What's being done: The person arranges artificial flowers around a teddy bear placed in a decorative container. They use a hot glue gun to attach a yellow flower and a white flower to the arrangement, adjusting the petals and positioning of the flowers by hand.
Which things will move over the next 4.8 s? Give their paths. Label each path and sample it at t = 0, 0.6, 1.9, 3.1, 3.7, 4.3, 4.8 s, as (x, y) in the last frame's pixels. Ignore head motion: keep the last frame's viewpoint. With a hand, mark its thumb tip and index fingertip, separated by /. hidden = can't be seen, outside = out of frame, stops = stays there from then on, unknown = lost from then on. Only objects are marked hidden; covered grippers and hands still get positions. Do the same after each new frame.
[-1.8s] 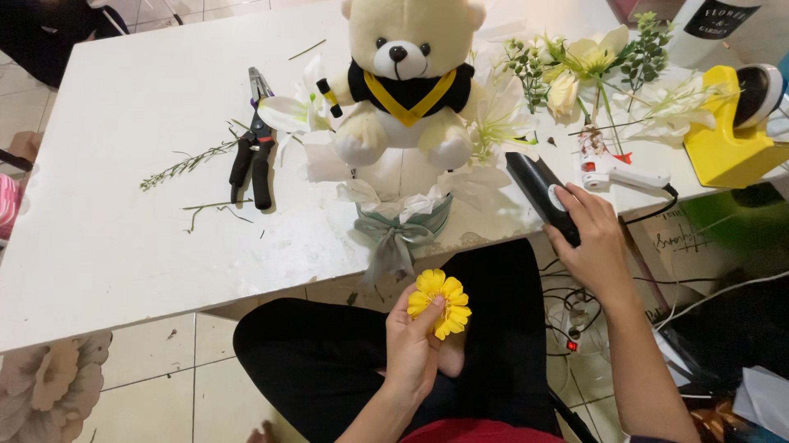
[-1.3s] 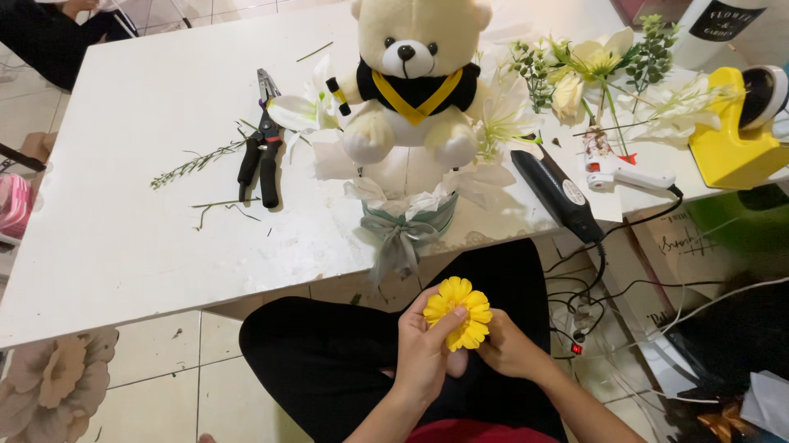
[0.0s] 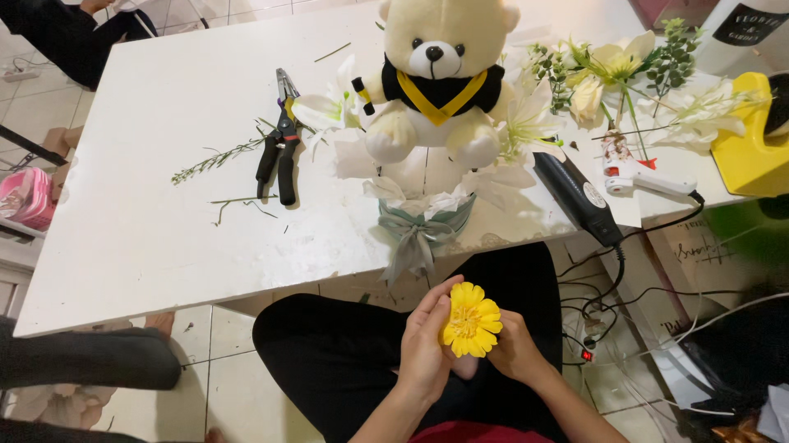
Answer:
yellow flower: (470, 320) (473, 318) (586, 210) (667, 243) (598, 201) (568, 193) (550, 189)
left hand: (446, 296)/(461, 279) (476, 301)/(477, 279) (480, 266)/(468, 203) (488, 243)/(482, 174) (476, 247)/(485, 187) (473, 240)/(463, 186) (473, 243)/(465, 190)
right hand: (480, 334)/(477, 336) (487, 328)/(485, 335) (487, 194)/(505, 197) (545, 193)/(563, 202) (496, 173)/(512, 183) (488, 175)/(502, 181) (465, 172)/(485, 174)

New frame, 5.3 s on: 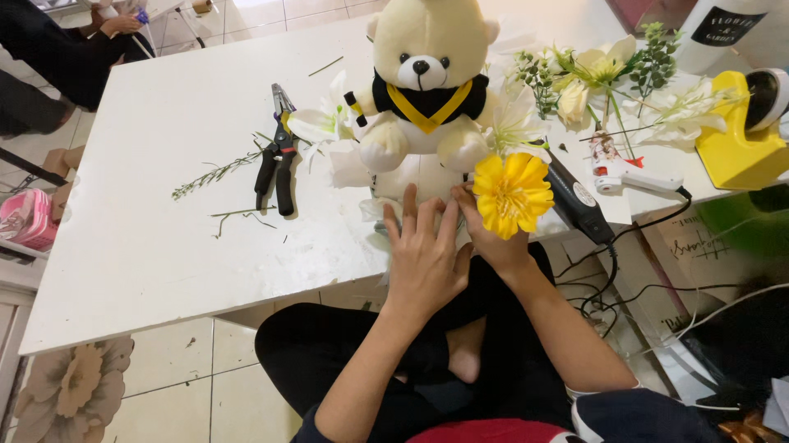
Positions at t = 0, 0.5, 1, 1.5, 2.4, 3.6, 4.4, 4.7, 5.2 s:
yellow flower: (512, 194) (526, 236) (517, 189) (512, 186) (506, 188) (517, 185) (526, 159) stops
cream rose: (572, 102) (572, 102) (572, 102) (572, 102) (572, 102) (572, 102) (572, 102) (576, 92) (654, 133)
left hand: (464, 249)/(456, 202) (463, 250)/(456, 198) (466, 251)/(457, 200) (467, 251)/(458, 200) (463, 252)/(454, 201) (465, 249)/(458, 197) (492, 226)/(480, 181) (491, 258)/(492, 254) (503, 276)/(505, 268)
right hand: (443, 190)/(462, 189) (472, 200)/(485, 203) (467, 180)/(479, 193) (458, 180)/(470, 188) (453, 188)/(463, 189) (462, 186)/(469, 184) (609, 143)/(611, 137) (563, 118)/(567, 113) (644, 156)/(658, 156)

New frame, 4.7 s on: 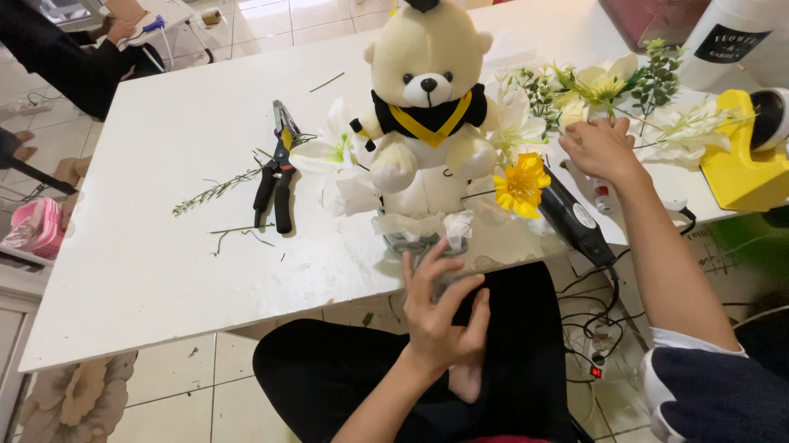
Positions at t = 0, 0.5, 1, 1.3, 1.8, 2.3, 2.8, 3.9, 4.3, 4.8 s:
cream rose: (573, 113) (647, 165) (536, 313) (531, 315) (532, 292) (560, 228) (550, 231) (569, 231) (599, 161) (602, 195)
white rose with green sprig: (603, 82) (603, 82) (603, 82) (603, 82) (603, 82) (603, 82) (612, 77) outside outside (620, 299)
left hand: (482, 287)/(483, 284) (494, 306)/(496, 298) (513, 319)/(515, 319) (502, 314)/(513, 312) (509, 311)/(511, 307) (548, 258)/(546, 251) (541, 260)/(540, 258) (555, 271)/(565, 261) (602, 200)/(597, 186) (621, 343)/(617, 241)
right hand: (562, 137)/(566, 131) (642, 181)/(656, 181) (557, 328)/(566, 326) (522, 349)/(544, 314) (588, 231)/(590, 235) (631, 145)/(628, 145) (621, 132)/(630, 132) (633, 60)/(640, 52) (723, 103)/(732, 89) (612, 290)/(610, 279)

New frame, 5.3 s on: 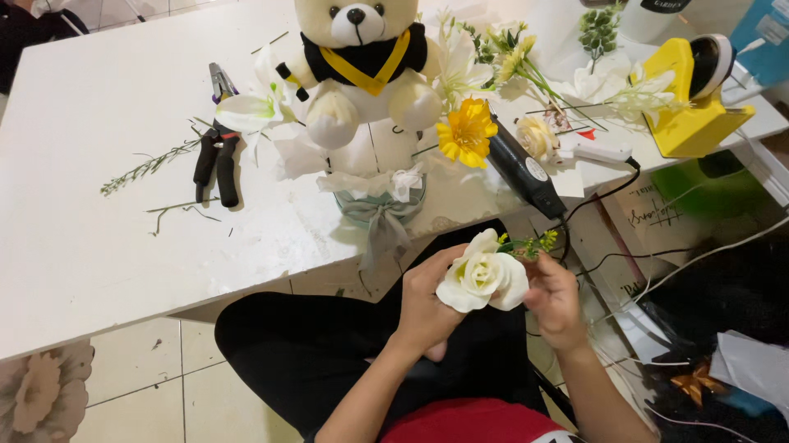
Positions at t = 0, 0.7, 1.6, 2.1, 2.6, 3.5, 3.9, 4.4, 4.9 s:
white rose with green sprig: (483, 276) (461, 319) (458, 309) (447, 310) (444, 310) (439, 317) (455, 320) (453, 328) (457, 332)
left hand: (498, 288)/(476, 250) (447, 269)/(468, 286) (447, 286)/(441, 274) (447, 289)/(428, 277) (464, 305)/(440, 292) (440, 272)/(432, 265) (457, 326)/(451, 272) (442, 294)/(444, 300) (438, 296)/(434, 291)
right hand: (521, 289)/(505, 256) (487, 292)/(500, 310) (499, 291)/(505, 305) (481, 310)/(489, 301) (460, 290)/(459, 279) (454, 302)/(462, 296) (483, 311)/(475, 326) (481, 335)/(472, 332) (475, 299)/(488, 273)

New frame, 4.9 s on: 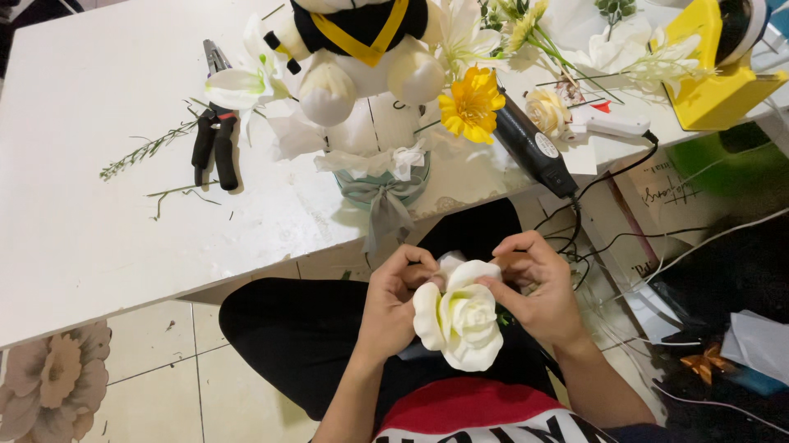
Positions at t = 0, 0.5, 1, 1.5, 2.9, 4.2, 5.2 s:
white rose with green sprig: (462, 316) (462, 307) (462, 296) (454, 288) (484, 285) (469, 328) (481, 321)
left hand: (443, 277)/(439, 272) (457, 299)/(462, 269) (441, 279)/(447, 262) (434, 275)/(432, 262) (442, 276)/(437, 247) (447, 283)/(455, 288) (463, 307)/(463, 299)
right hand: (482, 280)/(496, 254) (479, 274)/(476, 272) (487, 261)/(498, 255) (483, 260)/(492, 254) (511, 251)/(520, 248) (482, 300)/(498, 286) (477, 289)/(487, 287)

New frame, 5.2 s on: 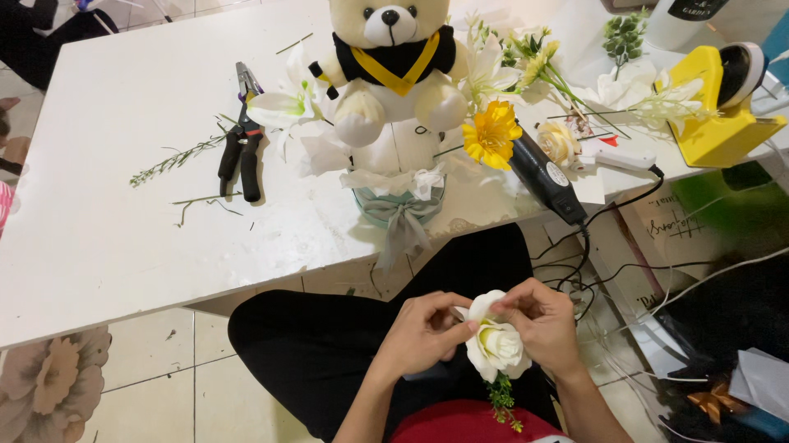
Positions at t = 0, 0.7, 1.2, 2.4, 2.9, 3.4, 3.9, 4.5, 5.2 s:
white rose with green sprig: (496, 340) (488, 349) (505, 344) (487, 308) (484, 323) (465, 340) (463, 343) (475, 346) (463, 336)
left hand: (479, 325)/(479, 317) (476, 309)/(476, 314) (479, 328)/(487, 329) (466, 311)/(458, 282) (464, 307)/(448, 299) (474, 322)/(440, 315) (463, 319)/(436, 312) (457, 326)/(471, 332) (447, 295)/(442, 309)
right hand: (492, 309)/(501, 307) (500, 301)/(500, 294) (500, 283)/(505, 280) (521, 279)/(522, 285) (499, 301)/(507, 287) (460, 343)/(464, 324) (466, 340)/(472, 336) (478, 323)/(474, 323) (475, 346)/(483, 347)

